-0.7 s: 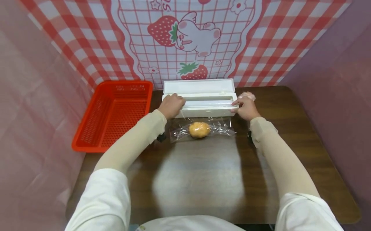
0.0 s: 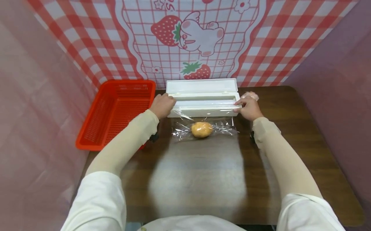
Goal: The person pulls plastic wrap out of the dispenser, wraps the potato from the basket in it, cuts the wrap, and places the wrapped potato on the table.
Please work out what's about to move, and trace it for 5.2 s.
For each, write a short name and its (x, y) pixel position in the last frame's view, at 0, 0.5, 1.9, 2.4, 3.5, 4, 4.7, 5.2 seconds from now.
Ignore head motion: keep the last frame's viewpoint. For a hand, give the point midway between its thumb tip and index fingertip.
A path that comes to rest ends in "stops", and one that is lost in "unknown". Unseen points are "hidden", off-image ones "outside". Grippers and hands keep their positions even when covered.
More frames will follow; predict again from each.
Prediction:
left hand: (174, 107) (172, 107) (180, 107) (181, 110) (176, 112) (178, 112) (177, 113) (177, 122)
right hand: (237, 107) (237, 107) (239, 111) (240, 112) (226, 112) (225, 115) (230, 111) (233, 119)

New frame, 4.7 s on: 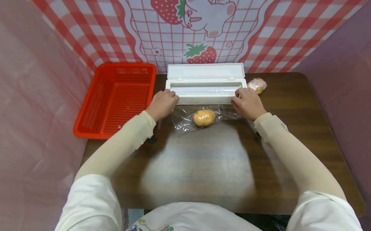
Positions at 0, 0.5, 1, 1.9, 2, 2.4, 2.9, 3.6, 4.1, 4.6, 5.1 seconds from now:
yellow potato: (204, 117) (204, 117) (205, 120) (205, 124) (205, 124) (205, 124) (204, 124) (204, 121) (204, 121) (203, 126) (205, 130)
sheet of clear plastic wrap: (206, 116) (207, 117) (208, 120) (205, 124) (206, 124) (205, 124) (202, 125) (204, 121) (206, 125) (203, 129) (203, 134)
left hand: (179, 102) (180, 111) (184, 128) (184, 134) (185, 135) (186, 134) (186, 135) (198, 131) (207, 125) (205, 125) (206, 129)
right hand: (236, 101) (239, 109) (241, 119) (236, 125) (236, 126) (229, 121) (207, 122) (208, 122) (208, 127) (208, 130) (213, 116)

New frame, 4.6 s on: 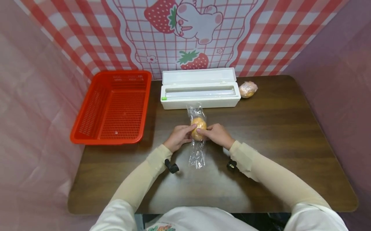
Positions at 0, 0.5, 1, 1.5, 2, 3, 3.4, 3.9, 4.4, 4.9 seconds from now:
yellow potato: (198, 128) (200, 133) (200, 134) stops
sheet of clear plastic wrap: (198, 132) (199, 136) (199, 137) (199, 137) (199, 138) (199, 139) (198, 141) stops
right hand: (203, 132) (207, 119) (202, 123) (202, 122) (203, 122) (205, 121) (203, 124) (203, 125) (205, 135) (204, 136)

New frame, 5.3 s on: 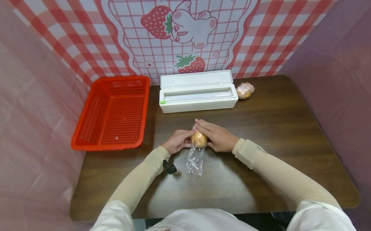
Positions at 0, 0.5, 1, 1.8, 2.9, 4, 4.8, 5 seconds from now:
yellow potato: (199, 137) (201, 125) (202, 127) (203, 129) (203, 136) (206, 143) (204, 138) (203, 134)
sheet of clear plastic wrap: (198, 143) (203, 130) (204, 133) (203, 133) (203, 135) (206, 141) (204, 137) (203, 134)
left hand: (200, 132) (201, 121) (202, 123) (202, 127) (203, 132) (206, 139) (204, 135) (204, 131)
right hand: (205, 135) (204, 124) (200, 127) (199, 129) (198, 125) (199, 127) (211, 119) (208, 127)

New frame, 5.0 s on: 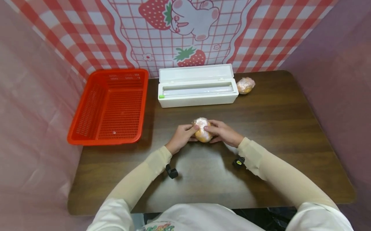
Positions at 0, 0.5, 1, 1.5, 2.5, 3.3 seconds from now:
yellow potato: (203, 130) (220, 111) (246, 91) (264, 89) (260, 93) (261, 94)
sheet of clear plastic wrap: (203, 130) (220, 110) (246, 90) (264, 88) (260, 93) (261, 93)
right hand: (208, 123) (225, 109) (251, 89) (269, 88) (265, 91) (266, 90)

